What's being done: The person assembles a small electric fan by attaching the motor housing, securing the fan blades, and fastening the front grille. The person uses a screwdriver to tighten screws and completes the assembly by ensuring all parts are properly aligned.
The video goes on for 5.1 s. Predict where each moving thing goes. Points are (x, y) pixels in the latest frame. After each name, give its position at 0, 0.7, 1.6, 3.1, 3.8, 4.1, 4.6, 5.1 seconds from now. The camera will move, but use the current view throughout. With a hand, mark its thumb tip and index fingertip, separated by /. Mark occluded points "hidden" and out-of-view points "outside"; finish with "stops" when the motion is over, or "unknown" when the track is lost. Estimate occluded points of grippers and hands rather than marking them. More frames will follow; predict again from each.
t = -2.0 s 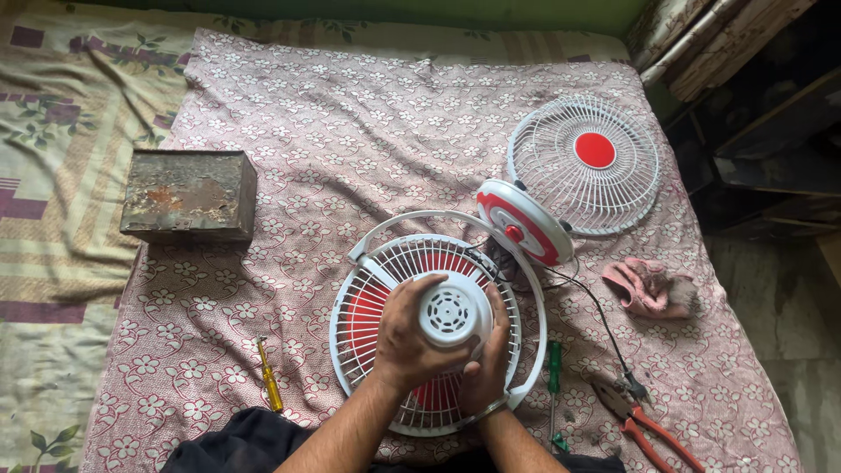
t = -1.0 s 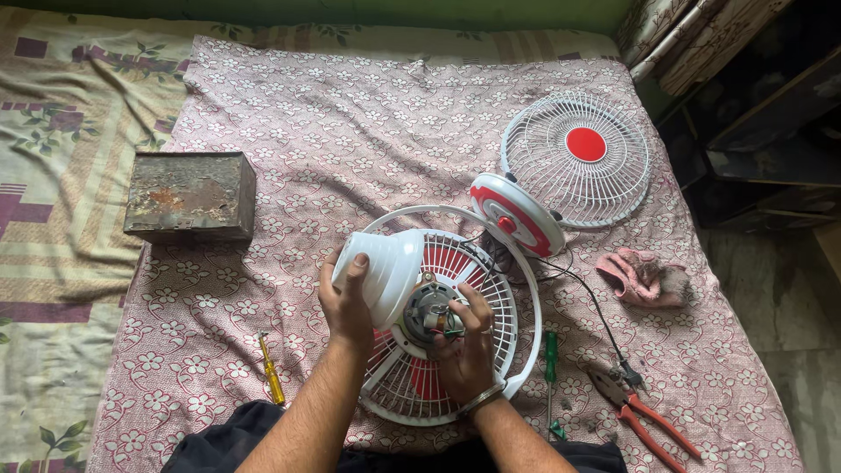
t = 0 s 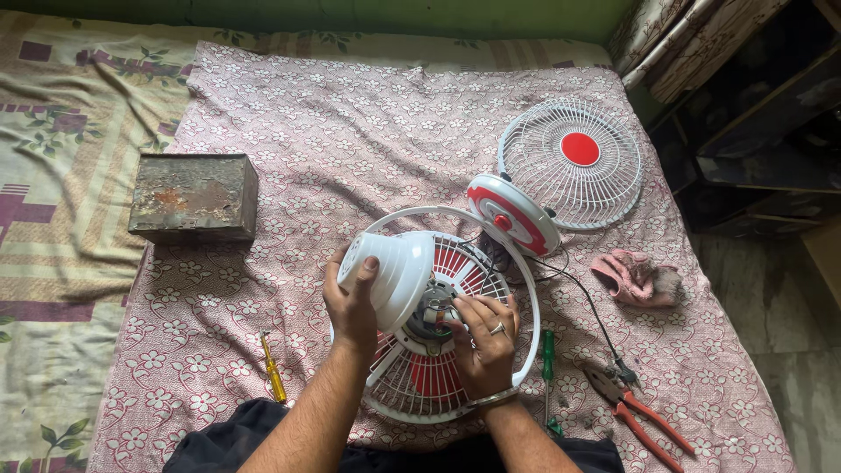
white plastic motor cover: (388, 277) (424, 296) (448, 313) (437, 305) (432, 305) (430, 305) (433, 309) (435, 298)
left hand: (371, 262)/(349, 245) (431, 298)/(394, 248) (467, 344)/(440, 275) (462, 334)/(427, 271) (458, 333)/(427, 271) (455, 334)/(425, 270) (456, 336)/(425, 271) (461, 318)/(428, 266)
right hand: (455, 319)/(456, 303) (446, 322)/(455, 308) (464, 362)/(487, 273) (422, 341)/(451, 272) (421, 330)/(447, 274) (421, 330)/(451, 273) (428, 330)/(453, 279) (420, 330)/(462, 266)

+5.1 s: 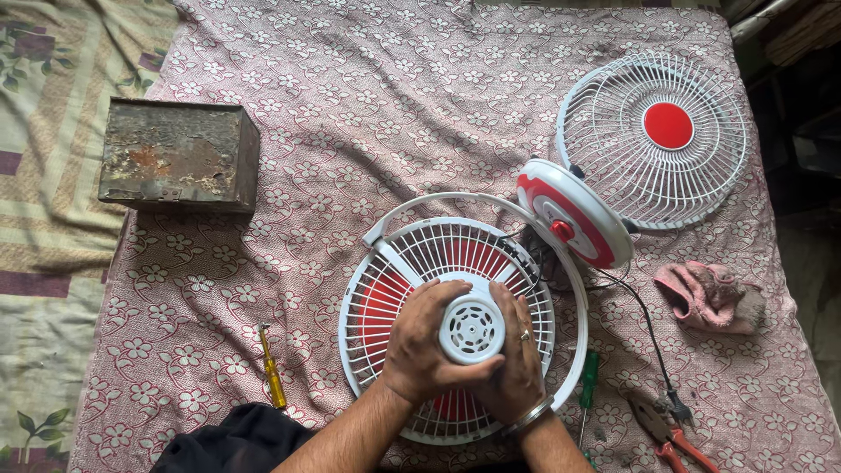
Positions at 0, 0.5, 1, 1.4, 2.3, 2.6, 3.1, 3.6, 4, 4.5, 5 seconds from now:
small metal screw: (264, 325) (264, 325) (264, 325) (264, 325) (264, 325) (264, 325) (362, 309) (478, 290) (470, 318) (467, 316) hidden
left hand: (501, 360)/(465, 290) (495, 353)/(458, 287) (492, 353)/(460, 288) (495, 353)/(460, 288) (495, 355)/(460, 288) (492, 353)/(459, 286) (483, 353)/(451, 290) (491, 350)/(458, 289) (489, 354)/(459, 292) (488, 356)/(460, 294) (490, 348)/(460, 291)
right hand: (448, 357)/(506, 294) (451, 351)/(500, 296) (455, 353)/(502, 298) (456, 350)/(501, 295) (515, 371)/(531, 286) (352, 324)/(347, 306) (271, 320)/(260, 316) (485, 288)/(482, 268) (480, 331)/(471, 314) stops

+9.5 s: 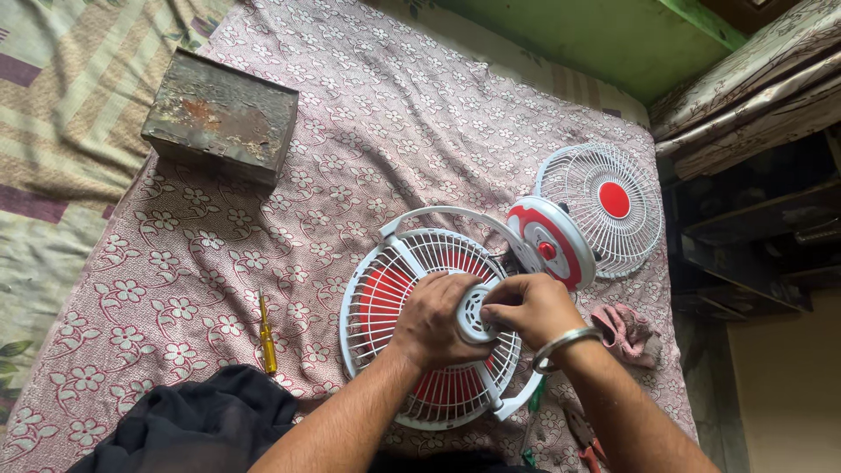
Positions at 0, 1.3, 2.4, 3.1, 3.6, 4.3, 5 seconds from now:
right hand: (486, 314)/(488, 302) (481, 316)/(482, 288) (488, 315)/(481, 289) (494, 308)/(489, 288) (484, 303)/(478, 282) stops

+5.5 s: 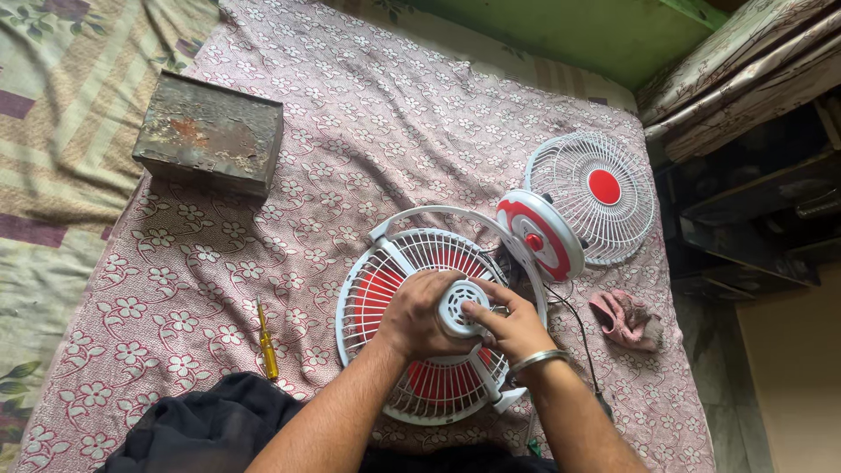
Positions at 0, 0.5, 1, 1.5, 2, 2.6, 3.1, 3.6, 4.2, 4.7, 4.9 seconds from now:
white plastic motor cover: (461, 310) (465, 310) (470, 312) (473, 311) (470, 316) (471, 318) (469, 319) (472, 320) (476, 360) stops
green-handled screwdriver: (532, 420) (532, 420) (532, 420) (532, 420) (631, 337) (550, 324) (541, 332) (537, 324) (533, 328) (529, 337) (521, 330)
left hand: (478, 339)/(464, 274) (483, 338)/(466, 273) (483, 337)/(467, 276) (487, 337)/(467, 274) (486, 339)/(466, 277) (486, 339)/(467, 280) (486, 341)/(467, 281) (489, 356)/(469, 271) (518, 331)/(535, 308) (511, 339)/(530, 309) (504, 345)/(514, 291)
right hand: (468, 307)/(467, 285) (469, 302)/(467, 283) (468, 302)/(467, 280) (560, 348)/(568, 341) (620, 334)/(656, 314) (547, 329)/(592, 304) (530, 334)/(571, 311) (509, 317)/(553, 317) (553, 336)/(543, 312) (546, 331)/(549, 321) (521, 317)/(546, 319)

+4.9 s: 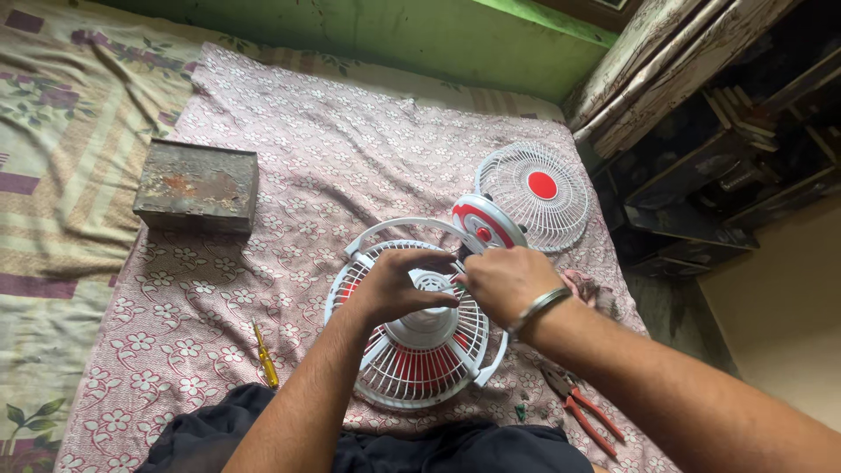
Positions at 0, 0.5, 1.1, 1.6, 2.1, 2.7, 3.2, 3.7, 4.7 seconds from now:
white plastic motor cover: (426, 309) (426, 304) (420, 304) (420, 309) (421, 305) (424, 303) (423, 304) (426, 301) (442, 326)
green-handled screwdriver: (456, 282) (447, 286) (445, 295) (439, 292) (439, 290) (439, 288) (443, 287) (442, 297) (442, 315)
left hand: (453, 306)/(455, 262) (432, 333)/(423, 258) (428, 334)/(421, 274) (425, 338)/(418, 279) (425, 336)/(417, 277) (427, 333)/(418, 272) (426, 335)/(418, 274) (428, 333)/(418, 271) (435, 265)/(449, 284)
right hand: (461, 279)/(483, 280) (470, 290)/(486, 285) (485, 305)/(494, 297) (472, 295)/(482, 283) (469, 299)/(477, 288) (476, 298)/(489, 287) (475, 294)/(487, 283) (463, 286)/(455, 275) (485, 335)/(485, 307)

